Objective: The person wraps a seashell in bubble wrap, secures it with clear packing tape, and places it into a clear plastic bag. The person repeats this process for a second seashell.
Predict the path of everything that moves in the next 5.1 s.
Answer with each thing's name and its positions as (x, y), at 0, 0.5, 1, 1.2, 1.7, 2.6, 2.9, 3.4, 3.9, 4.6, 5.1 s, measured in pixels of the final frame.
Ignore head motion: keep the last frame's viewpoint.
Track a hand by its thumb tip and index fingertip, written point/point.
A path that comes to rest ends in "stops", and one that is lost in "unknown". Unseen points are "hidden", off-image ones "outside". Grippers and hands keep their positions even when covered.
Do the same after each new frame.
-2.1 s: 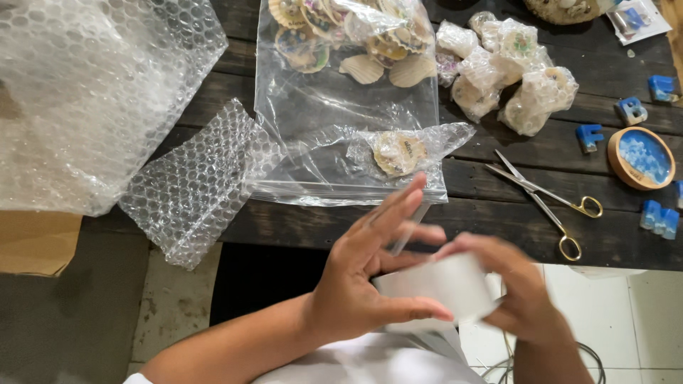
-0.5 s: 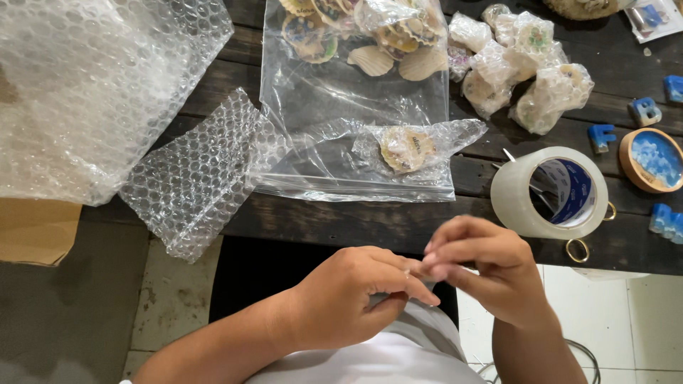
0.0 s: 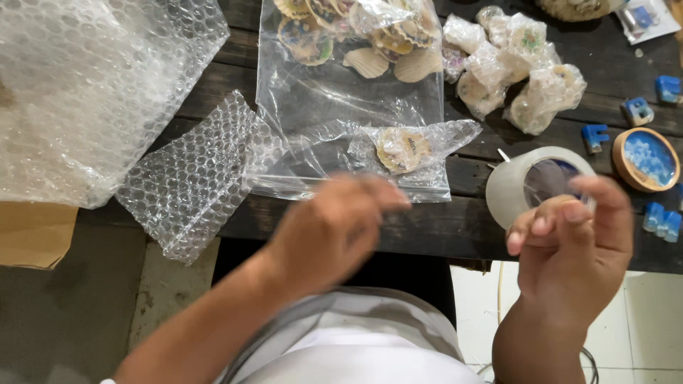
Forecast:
strip of clear tape: (557, 192) (424, 109) (399, 123) (421, 130) (432, 148) (445, 139) (450, 129) (458, 127) (463, 117) (469, 102) (452, 126)
bubble-wrapped yellowish seashell: (402, 150) (400, 152) (395, 183) (392, 184) (388, 187) (388, 186) (392, 184) (393, 183) (394, 187) (393, 188) (393, 199)
left hand: (375, 211)/(404, 207) (355, 173)/(385, 150) (361, 211)/(387, 194) (360, 216)/(383, 196) (348, 229)/(394, 202) (375, 213)/(375, 217) (379, 200)/(381, 195) (392, 212)/(385, 198) (398, 210)/(386, 204) (409, 206)/(384, 200) (367, 204)/(396, 173)
right hand: (577, 204)/(580, 186) (419, 186)/(458, 128) (409, 208)/(427, 127) (408, 211)/(451, 145) (385, 238)/(445, 166) (387, 252)/(454, 164) (396, 209)/(463, 144) (393, 203)/(479, 137) (415, 165)/(503, 108) (403, 189)/(470, 113) (434, 220)/(459, 146)

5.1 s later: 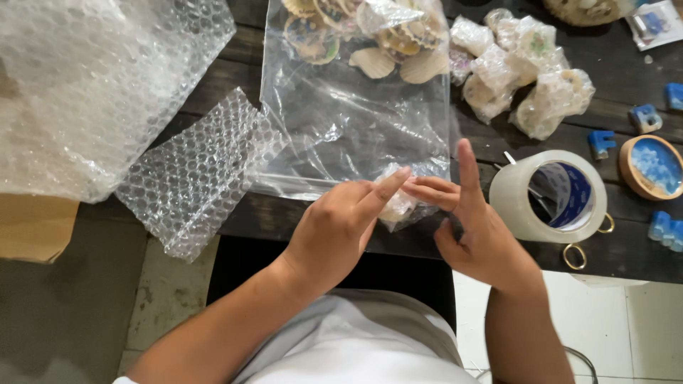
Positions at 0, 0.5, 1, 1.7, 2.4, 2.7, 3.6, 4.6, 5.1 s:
strip of clear tape: (461, 128) (506, 119) (482, 133) (464, 116) (464, 125) (466, 130) (414, 197) (416, 174) (404, 187)
left hand: (371, 205)/(402, 174) (377, 205)/(383, 201) (382, 205)/(386, 204) (378, 204)/(386, 203) (381, 210)/(391, 205) (374, 221)/(401, 204) (373, 223)/(398, 207) (374, 227)/(390, 216) (392, 207)/(388, 201)
right hand: (439, 222)/(468, 148) (450, 208)/(522, 139) (435, 203)/(503, 150) (424, 209)/(480, 132) (412, 205)/(483, 138) (426, 205)/(489, 141) (408, 180)/(414, 181) (395, 176)/(431, 158) (397, 178)/(415, 171)

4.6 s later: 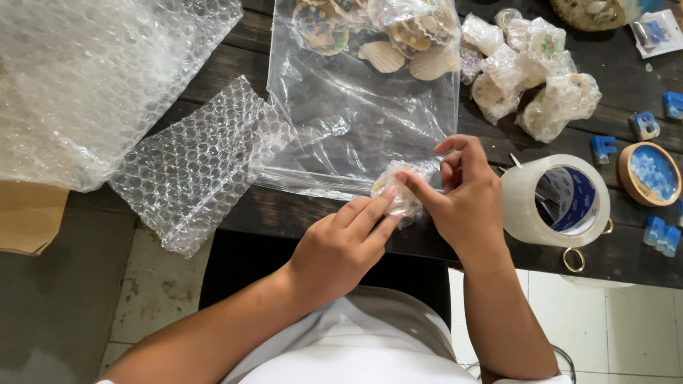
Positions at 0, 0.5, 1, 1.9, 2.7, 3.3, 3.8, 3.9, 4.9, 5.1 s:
strip of clear tape: (423, 174) (410, 187) (405, 189) hidden hidden hidden hidden hidden hidden hidden
bubble-wrapped yellowish seashell: (399, 192) (403, 192) (404, 193) (412, 200) (408, 210) (411, 219) (408, 221) (404, 218) (411, 210) (409, 213)
left hand: (380, 226)/(396, 215) (398, 206)/(395, 200) (393, 208)/(399, 186) (400, 201)/(408, 176) (407, 221)/(405, 214) (394, 230)/(393, 230) (401, 227)/(398, 225) (399, 224)/(394, 218) (406, 214)/(397, 222) (403, 217)/(396, 223)
right hand: (401, 174)/(438, 158) (402, 176)/(421, 171) (415, 184)/(414, 155) (425, 214)/(417, 198) (420, 224)/(414, 216) (417, 225)/(411, 230) (414, 224)/(415, 232) (414, 222)/(415, 231) (405, 239)/(412, 220) (402, 238)/(407, 220)

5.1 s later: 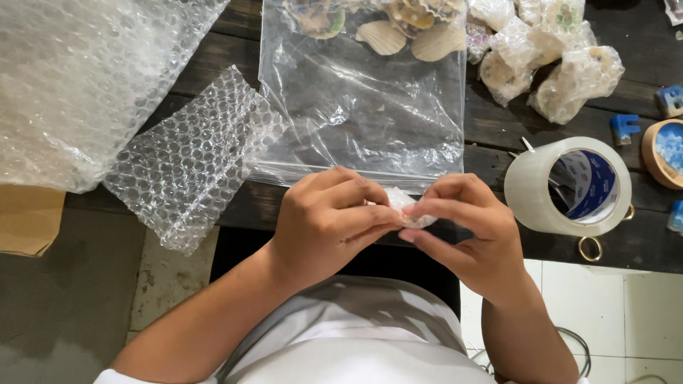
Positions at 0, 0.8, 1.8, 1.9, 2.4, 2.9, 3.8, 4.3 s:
bubble-wrapped yellowish seashell: (407, 208) (401, 214) (430, 207) (425, 204) (402, 228) (556, 125) stops
small bubble wrap sheet: (191, 159) (191, 159) (191, 159) (191, 159) (191, 159) (191, 159) (300, 107) (337, 130)
clear zip bag of seashells: (362, 75) (362, 75) (362, 75) (362, 75) (362, 75) (362, 75) (362, 75) (349, 61)
left hand: (403, 211)/(396, 218) (400, 207)/(390, 203) (383, 189)/(408, 188) (395, 194)/(408, 170) (402, 207)/(391, 216) (400, 224)/(397, 210) (314, 198)/(321, 176) (358, 186)/(358, 166)
right hand: (404, 231)/(409, 213) (405, 215)/(411, 197) (451, 221)/(435, 229) (444, 216)/(434, 228) (409, 224)/(405, 202) (566, 53)/(599, 14) (445, 222)/(438, 218) (426, 179)/(421, 173)

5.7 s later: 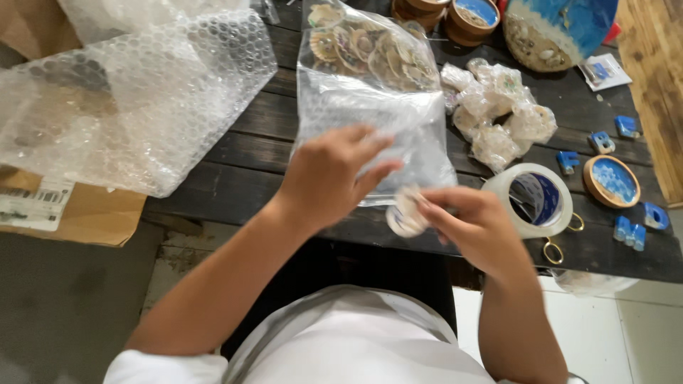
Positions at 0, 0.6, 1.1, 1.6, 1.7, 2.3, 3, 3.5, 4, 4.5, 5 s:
small bubble wrap sheet: (357, 123) (386, 184) (390, 195) (390, 187) (391, 185) (389, 185) (391, 188) (393, 182) (395, 183) (398, 180) (395, 176)
white seashell with blue design: (408, 213) (407, 180) (384, 200) (387, 186) (380, 197) (378, 204) (381, 211) (389, 212) (391, 216) (397, 209) (394, 182)
left hand: (393, 164)/(393, 140) (364, 249)/(384, 229) (356, 234)/(363, 231) (371, 241)/(371, 238) (374, 239)/(371, 238) (376, 236)/(369, 241) (377, 236)/(370, 241) (386, 213)/(378, 213) (387, 215)/(380, 206) (386, 214)/(377, 209) (390, 167)/(381, 172)
right hand: (425, 208)/(414, 196) (418, 181)/(416, 170) (393, 198)/(394, 189) (397, 192)/(394, 193) (381, 209)/(381, 213) (376, 234)/(377, 224) (396, 203)/(394, 196) (416, 196)/(410, 189) (393, 229)/(391, 219) (401, 215)/(400, 203) (408, 175)/(406, 159)

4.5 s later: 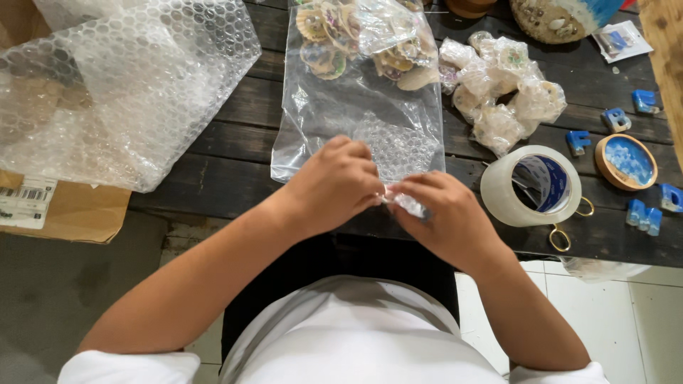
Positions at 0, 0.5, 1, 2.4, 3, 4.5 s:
small bubble wrap sheet: (393, 166) (390, 162) (390, 165) (413, 172) (411, 140) (380, 192)
white seashell with blue design: (388, 197) (387, 169) (388, 169) (409, 173) (401, 143) (379, 194)
left hand: (380, 202)/(370, 197) (385, 152)/(376, 158) (386, 152)/(384, 148) (401, 163)/(396, 166) (398, 144)/(396, 143) (374, 223)/(369, 215)
right hand: (395, 204)/(393, 191) (403, 161)/(401, 144) (386, 181)/(388, 166) (423, 160)/(420, 148) (412, 173)/(425, 159) (388, 223)/(388, 213)

